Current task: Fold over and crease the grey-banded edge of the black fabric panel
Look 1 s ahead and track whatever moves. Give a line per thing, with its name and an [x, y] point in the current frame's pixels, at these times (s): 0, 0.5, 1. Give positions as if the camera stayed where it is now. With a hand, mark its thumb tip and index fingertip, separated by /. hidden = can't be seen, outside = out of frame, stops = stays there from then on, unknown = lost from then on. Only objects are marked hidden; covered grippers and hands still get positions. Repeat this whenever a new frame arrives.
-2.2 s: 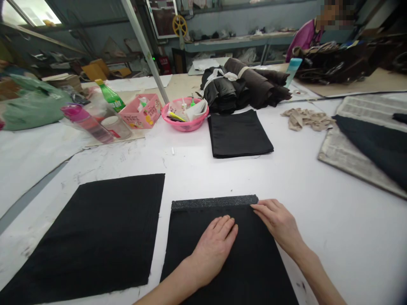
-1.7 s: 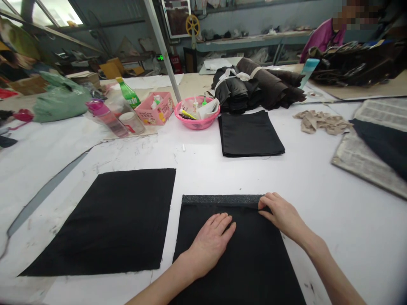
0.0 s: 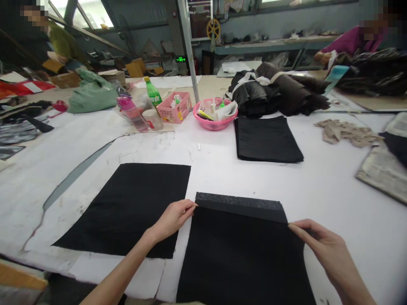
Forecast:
left hand: [197, 207]/[197, 214] [198, 205]/[191, 216] [195, 208]/[187, 217]
right hand: [291, 227]/[293, 226] [297, 217]/[296, 223] [296, 216]/[292, 223]

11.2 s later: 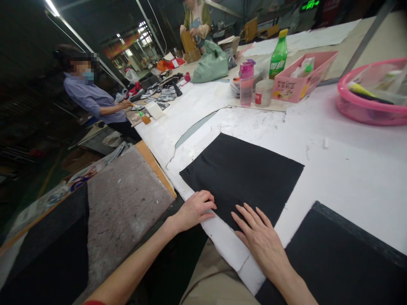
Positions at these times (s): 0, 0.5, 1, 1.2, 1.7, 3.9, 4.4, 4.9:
black fabric panel: [242, 180] [242, 180] [241, 180] [239, 178] [239, 180] [233, 181] stops
grey-banded black fabric panel: [343, 267] [343, 267] [343, 267] [343, 267] [343, 267] [343, 267] [343, 267] outside
left hand: [214, 215]/[216, 209] [218, 224]/[222, 214] [221, 227]/[223, 214] [224, 224]/[223, 215] [225, 228]/[220, 215] outside outside [331, 264]/[345, 256]
right hand: [236, 228]/[232, 213] [235, 228]/[232, 213] [237, 227]/[233, 213] [235, 227]/[235, 213] [236, 227]/[234, 213] outside [359, 261]/[356, 257] [361, 261]/[361, 264]

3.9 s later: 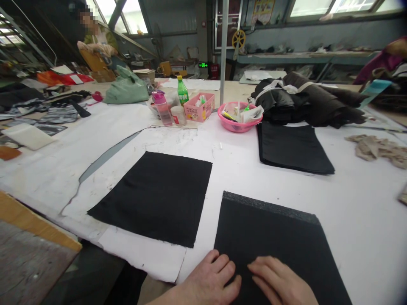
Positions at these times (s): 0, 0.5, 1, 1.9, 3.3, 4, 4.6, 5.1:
grey-banded black fabric panel: [273, 250] [273, 250] [271, 251] [276, 253] [277, 257] [276, 248] [277, 240] [277, 239]
left hand: [235, 285]/[242, 277] outside/[236, 284] [230, 220]/[233, 210] [233, 214]/[232, 201] [234, 214]/[231, 210] [232, 202]/[232, 202] [225, 202]/[227, 204] [225, 201]/[227, 203]
right hand: [259, 277]/[249, 268] [240, 209]/[240, 207] [241, 208]/[242, 210] [242, 209]/[242, 208] [331, 223]/[333, 226] [240, 207]/[237, 203] [243, 206]/[235, 203] [244, 205]/[234, 202]

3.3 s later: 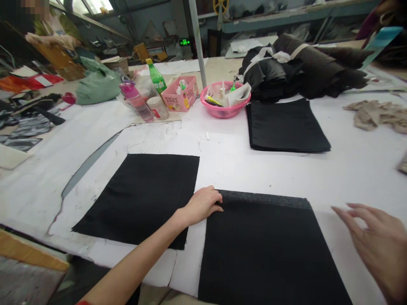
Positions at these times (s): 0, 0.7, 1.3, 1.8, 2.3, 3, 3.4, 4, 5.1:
grey-banded black fabric panel: [267, 252] [265, 244] [266, 234] [266, 234] [266, 235] [268, 239] [268, 243] [269, 244] [270, 246]
left hand: [223, 210]/[219, 206] [219, 199]/[220, 198] [213, 199]/[215, 200] [213, 198]/[215, 199] [213, 200]/[215, 201] [209, 200]/[212, 197] [215, 207]/[220, 198] [215, 208]/[223, 199] [220, 209]/[231, 200]
right hand: [324, 208]/[327, 210] [228, 202]/[225, 198] [231, 201]/[223, 198] [233, 200]/[222, 198] [234, 200]/[222, 197] [231, 202]/[222, 197] [231, 202]/[223, 198] [239, 203]/[231, 199] [250, 205]/[240, 201]

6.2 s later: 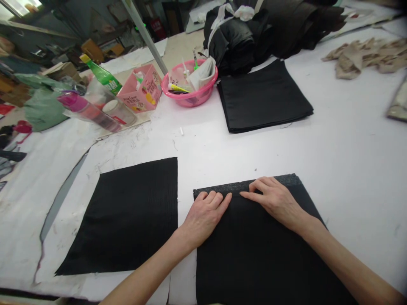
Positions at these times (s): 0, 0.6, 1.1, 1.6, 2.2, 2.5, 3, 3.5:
grey-banded black fabric panel: [262, 246] [266, 244] [268, 242] [267, 242] [268, 240] [270, 239] [269, 237] [268, 235]
left hand: [220, 206]/[232, 195] [231, 204]/[244, 193] [236, 205]/[250, 192] [244, 203]/[258, 191] [251, 202]/[265, 191] [256, 202]/[272, 190] [262, 201]/[278, 189] [269, 199]/[287, 188]
right hand: [253, 195]/[241, 193] [261, 194]/[249, 192] [268, 194]/[255, 191] [278, 192]/[265, 190] [286, 193]/[271, 189] [293, 192]/[278, 188] [304, 190]/[288, 187] [313, 191]/[296, 187]

